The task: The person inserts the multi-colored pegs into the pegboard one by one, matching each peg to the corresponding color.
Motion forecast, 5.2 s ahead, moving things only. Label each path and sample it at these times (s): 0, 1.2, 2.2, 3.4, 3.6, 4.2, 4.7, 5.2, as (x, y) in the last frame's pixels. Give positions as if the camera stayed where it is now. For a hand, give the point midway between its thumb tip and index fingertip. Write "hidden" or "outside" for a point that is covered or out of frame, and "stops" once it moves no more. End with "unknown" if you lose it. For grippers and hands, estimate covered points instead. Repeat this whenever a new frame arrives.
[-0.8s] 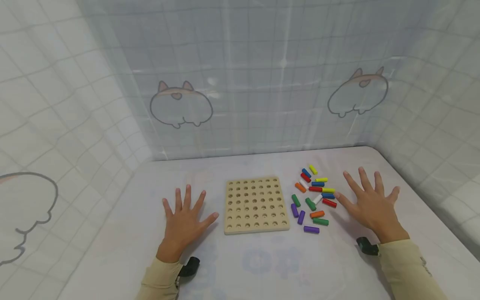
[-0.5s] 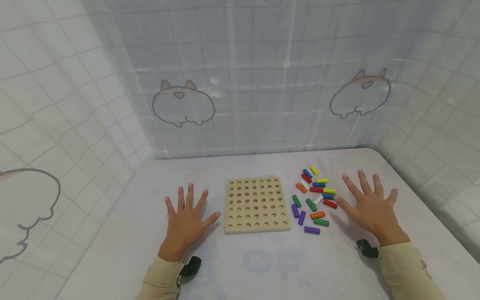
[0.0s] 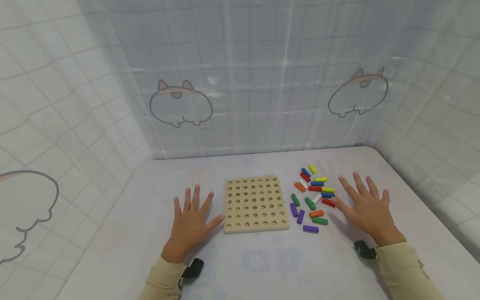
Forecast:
purple peg: (311, 228) (311, 228) (311, 228) (311, 228) (311, 228) (307, 229) (304, 229) (302, 223)
right hand: (333, 190) (330, 201) (319, 205) (303, 226) (302, 228) (298, 234) (295, 232) (296, 227)

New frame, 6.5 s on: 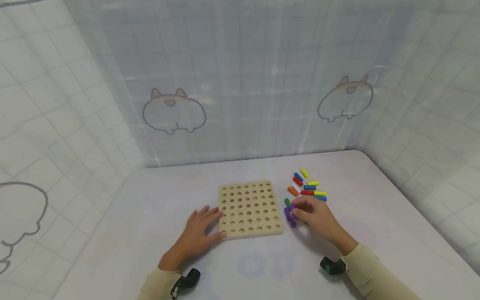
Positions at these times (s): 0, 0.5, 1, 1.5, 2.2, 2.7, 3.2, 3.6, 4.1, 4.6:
purple peg: (293, 209) (288, 199) (286, 192) (286, 183) (282, 179) (278, 177) (273, 177) (270, 177) stops
right hand: (286, 209) (282, 200) (279, 189) (280, 180) (278, 175) (273, 173) (268, 174) (265, 174) stops

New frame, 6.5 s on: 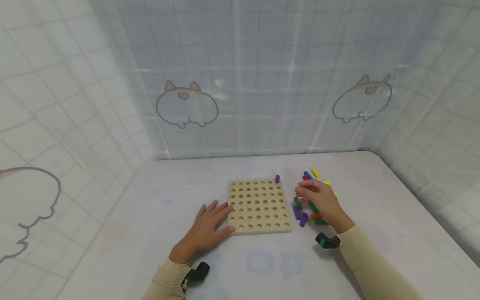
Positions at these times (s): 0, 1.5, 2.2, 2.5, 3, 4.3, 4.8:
right hand: (292, 188) (301, 214) (295, 219) (295, 220) (293, 221) (293, 219) (292, 213)

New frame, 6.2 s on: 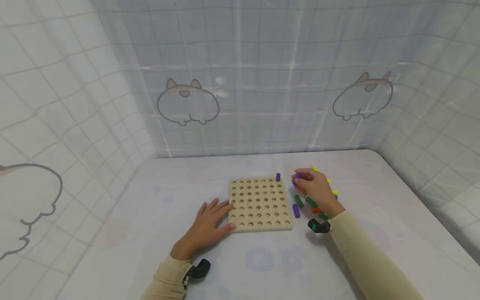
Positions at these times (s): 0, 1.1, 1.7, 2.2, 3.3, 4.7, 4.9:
purple peg: (296, 178) (284, 169) (278, 167) (273, 169) (271, 172) stops
right hand: (290, 175) (279, 166) (272, 164) (266, 167) (263, 171) stops

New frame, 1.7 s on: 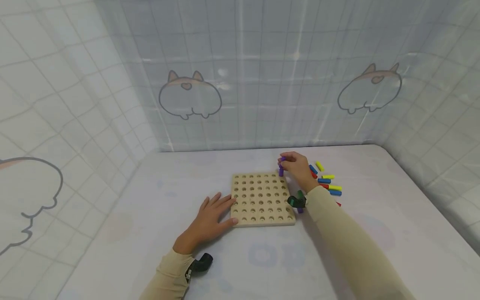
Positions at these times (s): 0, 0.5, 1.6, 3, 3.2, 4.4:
purple peg: (281, 162) (276, 164) (274, 167) (273, 170) stops
right hand: (275, 159) (268, 162) (266, 166) (265, 168) (265, 167) (269, 162)

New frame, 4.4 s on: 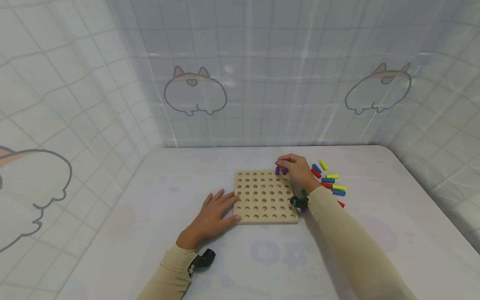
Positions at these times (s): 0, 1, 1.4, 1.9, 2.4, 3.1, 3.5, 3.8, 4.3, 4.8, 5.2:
right hand: (273, 161) (298, 168) (298, 179) (299, 194) (297, 197) (292, 204) (291, 206) (290, 206) (291, 205) (293, 207) (291, 202)

